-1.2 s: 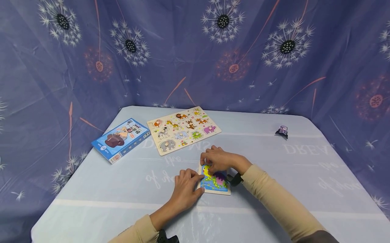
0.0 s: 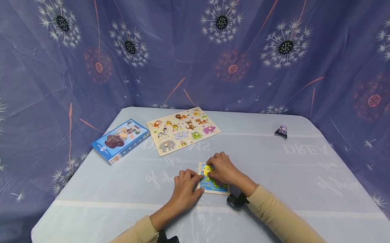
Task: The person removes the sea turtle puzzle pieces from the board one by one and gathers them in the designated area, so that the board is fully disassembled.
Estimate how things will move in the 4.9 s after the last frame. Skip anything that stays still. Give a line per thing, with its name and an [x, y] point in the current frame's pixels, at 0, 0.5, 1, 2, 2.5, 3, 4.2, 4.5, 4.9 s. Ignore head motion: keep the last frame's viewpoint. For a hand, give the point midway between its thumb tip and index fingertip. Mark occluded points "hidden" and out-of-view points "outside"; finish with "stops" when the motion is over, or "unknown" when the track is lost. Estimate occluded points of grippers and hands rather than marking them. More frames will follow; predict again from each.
blue corner puzzle piece with yellow turtle face: [206, 169] [206, 169] [206, 169] [205, 168] [204, 168] [204, 168] [223, 162] [237, 161] [249, 162]
right hand: [207, 172] [208, 172] [207, 171] [206, 169] [206, 169] [206, 169] [226, 164] [241, 162] [254, 162]

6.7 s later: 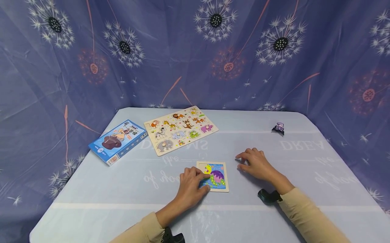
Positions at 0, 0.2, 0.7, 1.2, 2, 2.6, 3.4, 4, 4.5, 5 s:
right hand: [238, 164] [229, 166] [213, 169] stops

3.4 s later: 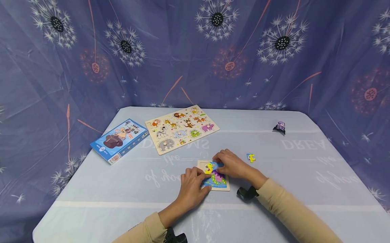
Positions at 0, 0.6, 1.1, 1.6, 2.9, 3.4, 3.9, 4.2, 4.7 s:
blue and yellow edge puzzle piece: [213, 166] [212, 167] [212, 166] [211, 167] [258, 156] [262, 158] stops
right hand: [215, 167] [215, 169] [214, 169] [214, 170] [262, 158] [266, 159] [266, 159] [250, 163] [224, 171]

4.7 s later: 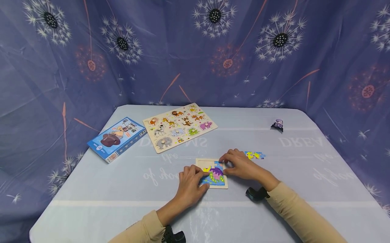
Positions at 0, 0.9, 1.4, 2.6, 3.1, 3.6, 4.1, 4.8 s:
blue corner puzzle piece with purple shell tip: [219, 165] [219, 165] [219, 165] [219, 164] [220, 164] [220, 165] [223, 164] [271, 156]
left hand: [210, 181] [218, 181] stops
right hand: [222, 169] [219, 169] [219, 169] [219, 170] [221, 167] [220, 167] [227, 164] [274, 156]

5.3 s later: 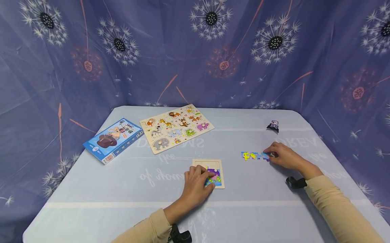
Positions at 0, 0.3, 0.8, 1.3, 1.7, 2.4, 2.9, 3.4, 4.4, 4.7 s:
blue puzzle piece with yellow turtle flipper: hidden hidden [201, 173] [201, 173] [200, 174] [201, 173] [200, 172] [201, 172] [225, 165] [241, 163]
left hand: [214, 181] [214, 181] [198, 170] [197, 174] stops
right hand: [269, 157] [261, 154] [217, 169] [204, 173] [202, 175] [202, 175] [202, 175] [202, 175] [227, 167] [244, 165]

